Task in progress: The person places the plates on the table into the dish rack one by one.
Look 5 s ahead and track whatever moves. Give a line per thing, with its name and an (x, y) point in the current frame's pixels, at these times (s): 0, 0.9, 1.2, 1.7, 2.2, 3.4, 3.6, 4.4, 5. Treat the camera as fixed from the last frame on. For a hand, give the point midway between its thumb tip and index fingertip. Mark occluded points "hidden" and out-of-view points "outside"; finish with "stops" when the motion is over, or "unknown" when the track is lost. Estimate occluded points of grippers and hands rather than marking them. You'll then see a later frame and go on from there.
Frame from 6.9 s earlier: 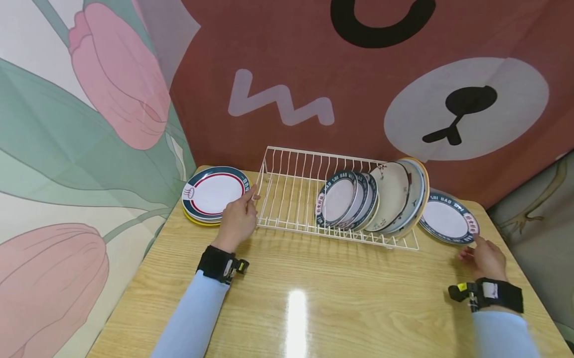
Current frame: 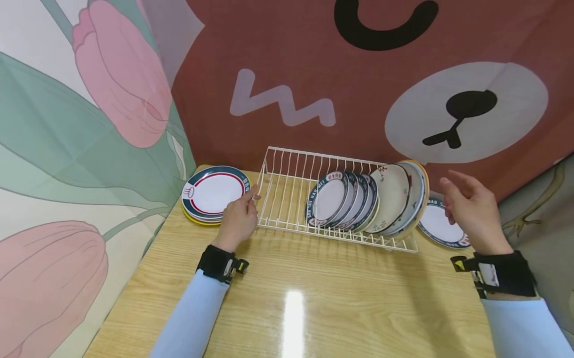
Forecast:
white plate with teal lettered rim: (440, 222) (440, 222) (440, 222) (444, 221) (445, 224) (453, 220) (461, 217) (488, 185) (445, 162)
right hand: (451, 176) (483, 242) (480, 248) (456, 243) (459, 245) (474, 237) (483, 233) (523, 201) (489, 165)

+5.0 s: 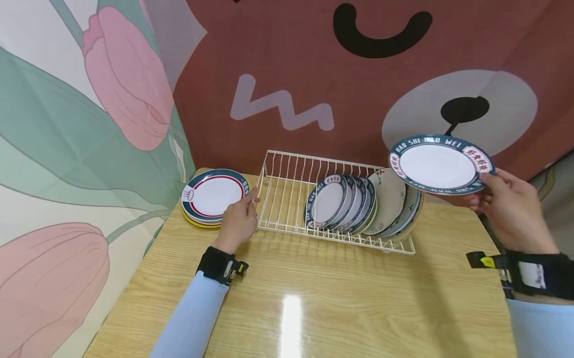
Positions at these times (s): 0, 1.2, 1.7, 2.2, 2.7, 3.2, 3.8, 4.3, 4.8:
white plate with teal lettered rim: (440, 165) (330, 194) (319, 199) stops
right hand: (483, 168) (347, 180) (332, 189) (334, 196) (360, 173) (432, 185) (423, 216) (411, 218) (413, 220)

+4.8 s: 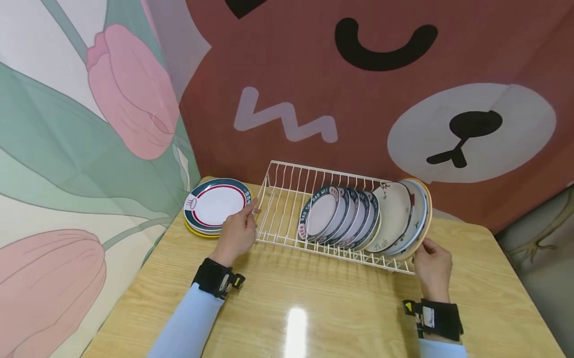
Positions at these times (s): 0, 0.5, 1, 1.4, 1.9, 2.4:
left hand: (257, 205) (257, 206) (234, 199) (185, 209) (190, 218) unknown

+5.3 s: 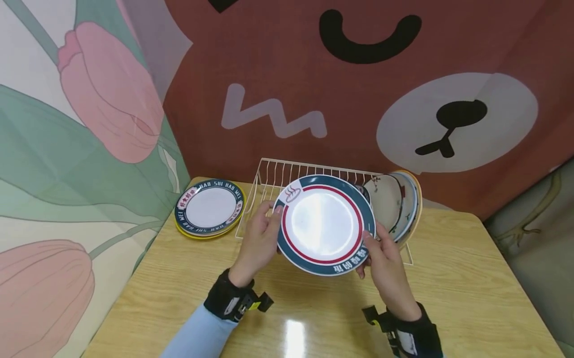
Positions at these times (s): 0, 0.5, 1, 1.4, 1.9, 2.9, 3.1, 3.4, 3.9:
teal-rimmed plate with red ring: (324, 225) (325, 224) (335, 221) (347, 213) (325, 186) (310, 194) (307, 198) (305, 201) (303, 201)
left hand: (285, 207) (288, 209) (256, 203) (247, 211) stops
right hand: (368, 225) (367, 225) (377, 222) (386, 216) (349, 169) (322, 169) (318, 174) (319, 182) (314, 174)

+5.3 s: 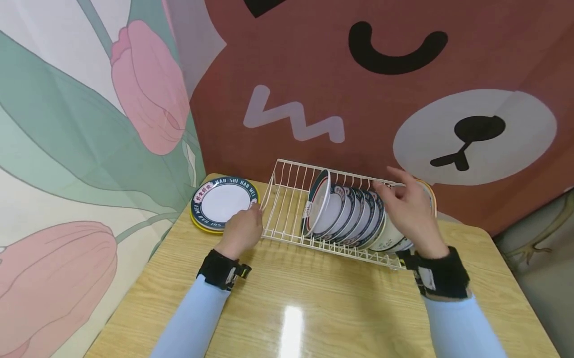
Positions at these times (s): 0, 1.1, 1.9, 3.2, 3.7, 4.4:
left hand: (263, 211) (262, 210) (234, 199) (193, 207) (186, 200) unknown
right hand: (385, 175) (417, 233) stops

